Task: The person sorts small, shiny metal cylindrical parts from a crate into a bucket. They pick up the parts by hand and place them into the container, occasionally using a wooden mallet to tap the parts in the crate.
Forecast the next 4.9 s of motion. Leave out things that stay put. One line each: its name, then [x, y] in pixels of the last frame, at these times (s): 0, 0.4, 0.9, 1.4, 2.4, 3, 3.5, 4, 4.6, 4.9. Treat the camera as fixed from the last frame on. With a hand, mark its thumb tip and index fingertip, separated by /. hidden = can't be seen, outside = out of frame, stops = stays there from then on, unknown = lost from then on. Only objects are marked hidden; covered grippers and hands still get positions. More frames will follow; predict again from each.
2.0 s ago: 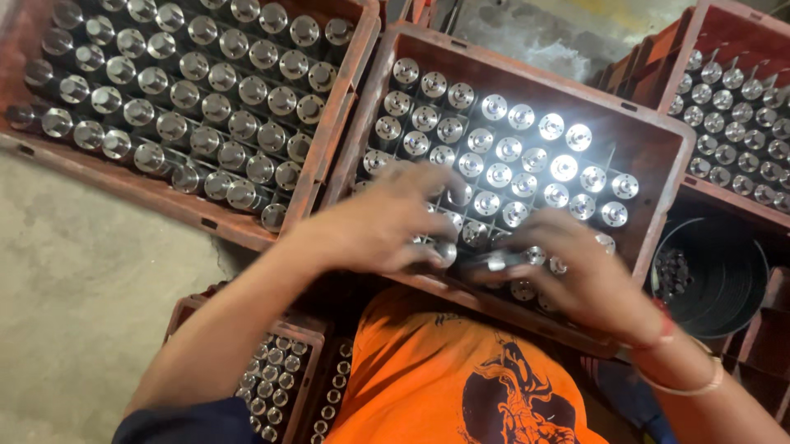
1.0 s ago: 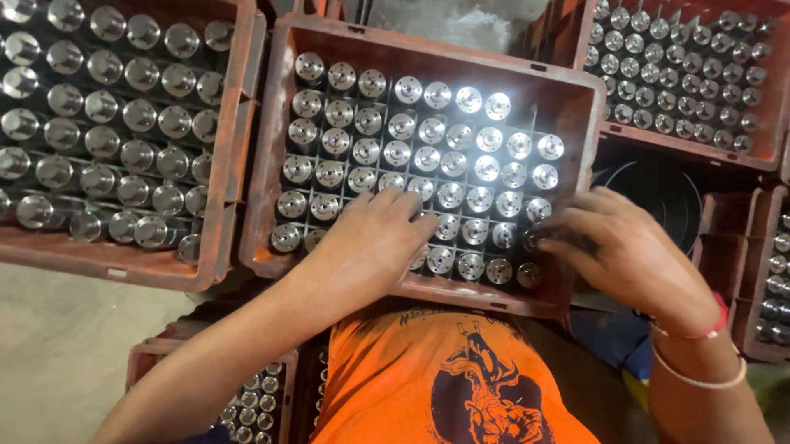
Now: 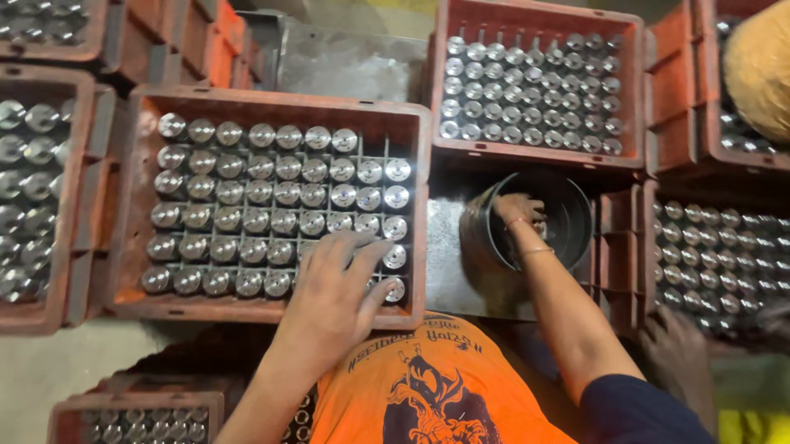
handful of small dark metal pieces: [533, 222] [525, 218] [527, 215] [529, 218] hidden [367, 231] [305, 337] [292, 358] [246, 339] [271, 335]
left hand: [389, 285]/[384, 247] [342, 312]/[329, 286] [371, 303]/[359, 282] [391, 285]/[388, 262] [566, 266]/[594, 234] [343, 197]/[378, 172] [314, 294]/[329, 308] [322, 357]/[323, 347] [254, 303]/[280, 323] [287, 302]/[307, 317]
right hand: [488, 183]/[539, 192] [474, 188]/[504, 188] [506, 185]/[502, 185] [512, 197]/[523, 187] [648, 219]/[641, 188] [385, 207]/[365, 227] [255, 138]/[235, 117] [184, 121]/[180, 119] [223, 170]/[216, 147] [265, 318]/[239, 311]

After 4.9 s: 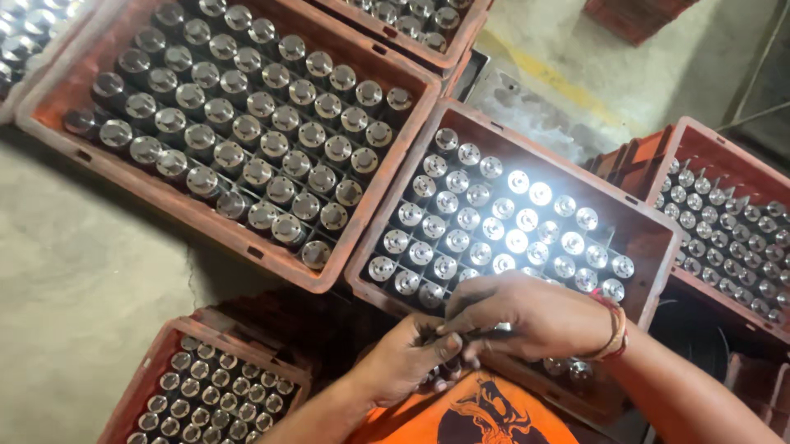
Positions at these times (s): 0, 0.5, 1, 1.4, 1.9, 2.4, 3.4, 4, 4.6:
handful of small dark metal pieces: [444, 361] [458, 369] [455, 390] [439, 368] [455, 381] [459, 406] [414, 375] [426, 366] [412, 367]
left hand: [460, 334]/[465, 354] [490, 368]/[471, 375] [485, 400]/[459, 382] [434, 330]/[442, 328] [488, 387]/[477, 388] [481, 423]/[469, 403] [414, 346]/[427, 367] [443, 351]/[450, 362] [422, 336]/[438, 344]
right hand: [469, 351]/[444, 332] [439, 163]/[440, 149] [441, 192]/[449, 189] [449, 358]/[446, 343] [452, 193]/[450, 183] [443, 206]/[435, 198] [435, 213]/[432, 212] [442, 246]/[444, 227] [448, 285]/[425, 272]

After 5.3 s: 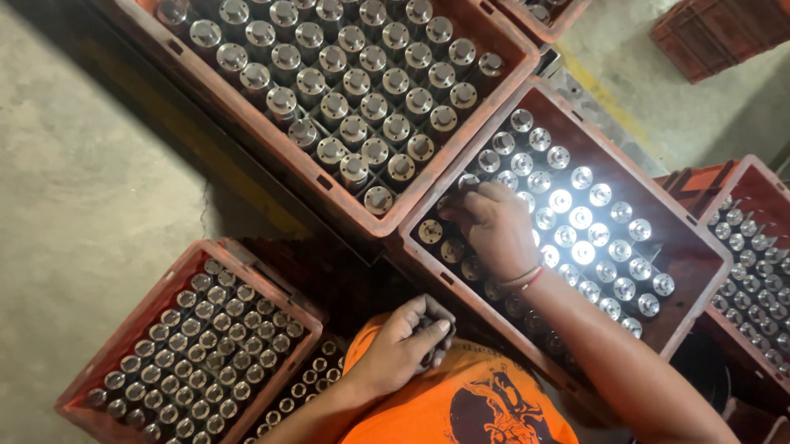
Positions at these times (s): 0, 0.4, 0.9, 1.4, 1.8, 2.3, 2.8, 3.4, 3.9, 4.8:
handful of small dark metal pieces: [431, 335] [424, 316] [421, 325] [422, 339] [421, 337] [429, 347] [432, 351] [437, 349] [426, 351] [425, 332]
left hand: [446, 323]/[449, 323] [435, 302]/[433, 299] [425, 298]/[429, 298] [429, 312]/[438, 312] [429, 307]/[436, 312] [434, 311]/[442, 320] [440, 330]/[442, 332] [448, 340]/[453, 310] [426, 344]/[438, 341] [444, 320]/[435, 320]
right hand: [451, 218]/[463, 216] [465, 230]/[457, 221] [452, 255]/[453, 246] [453, 253]/[437, 237] [436, 268]/[435, 252] [460, 290]/[457, 269] [459, 289]/[457, 269] [467, 368]/[437, 332] [481, 249]/[474, 243] [461, 319]/[456, 306]

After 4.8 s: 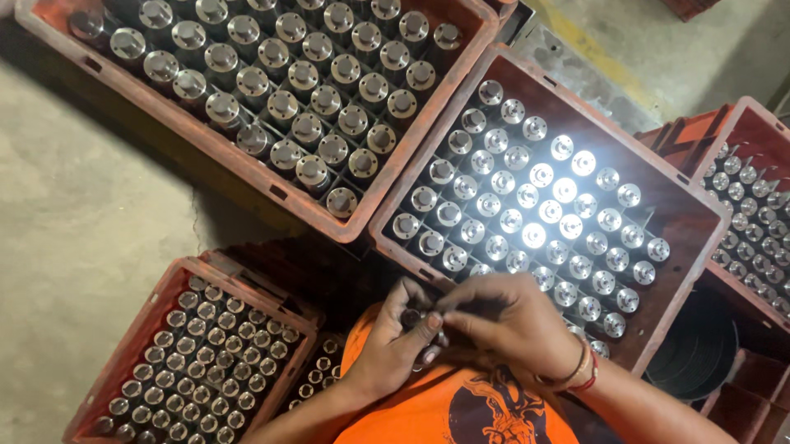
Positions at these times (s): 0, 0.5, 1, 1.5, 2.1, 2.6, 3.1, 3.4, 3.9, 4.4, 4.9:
handful of small dark metal pieces: [417, 328] [431, 333] [421, 273] [443, 202] [457, 193] [465, 214] [476, 211] [470, 207] [467, 196] [456, 191] [454, 199]
left hand: [435, 314]/[427, 314] [451, 336]/[455, 339] [445, 273]/[434, 273] [433, 169]/[448, 175] [459, 169]/[473, 170] [483, 189]/[478, 192] [506, 223]/[510, 216] [498, 198]/[498, 203] [480, 183]/[484, 182] [471, 169]/[468, 183] [467, 188]/[471, 181]
right hand: [450, 312]/[445, 299] [482, 206]/[472, 200] [452, 300]/[443, 263] [490, 170]/[482, 162] [490, 190]/[484, 173] [482, 203]/[478, 187] [499, 206]/[499, 203] [505, 152]/[508, 143] [504, 169]/[497, 157] [499, 152]/[498, 144] [501, 138]/[503, 128]

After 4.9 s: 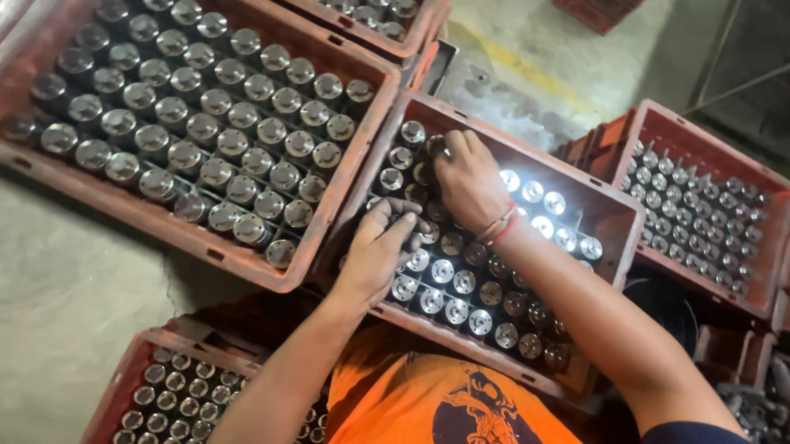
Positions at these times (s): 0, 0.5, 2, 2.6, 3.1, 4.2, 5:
handful of small dark metal pieces: [405, 229] [408, 234] [423, 232] [419, 230] [419, 224] [414, 231] hidden
left hand: [415, 217]/[417, 211] [426, 221]/[413, 222] [426, 216]/[443, 220] [430, 212]/[432, 215] [435, 213]/[432, 213] [426, 219]/[437, 211] unknown
right hand: [437, 167]/[437, 158] [427, 216]/[419, 222] [464, 185]/[466, 167] [456, 208]/[454, 192] [471, 127]/[469, 120] [455, 89]/[457, 84] [456, 192]/[447, 184]

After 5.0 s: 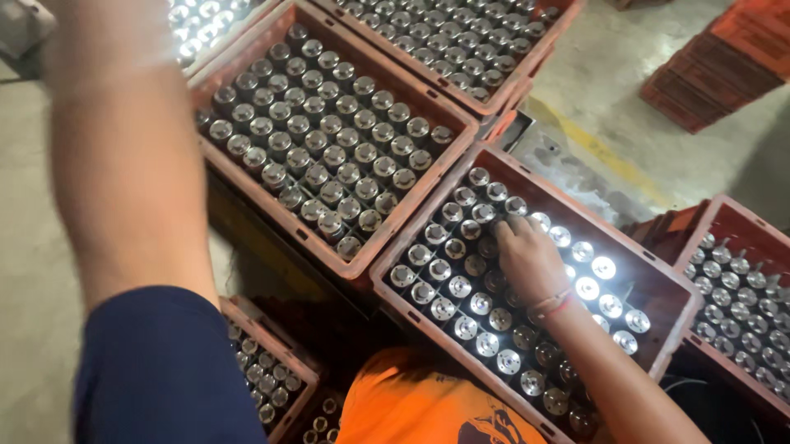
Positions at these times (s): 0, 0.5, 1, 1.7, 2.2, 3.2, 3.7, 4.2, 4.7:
handful of small dark metal pieces: hidden hidden [304, 89] [434, 291] [434, 323] [440, 381] [426, 360] [430, 362] [373, 371]
right hand: [507, 238]/[500, 229] [501, 240]/[496, 229] [521, 224]/[523, 211] [496, 270]/[492, 259] [489, 268]/[485, 263] [465, 335]/[465, 318] [462, 318]/[468, 302] [453, 348]/[449, 340] [449, 330]/[447, 308]

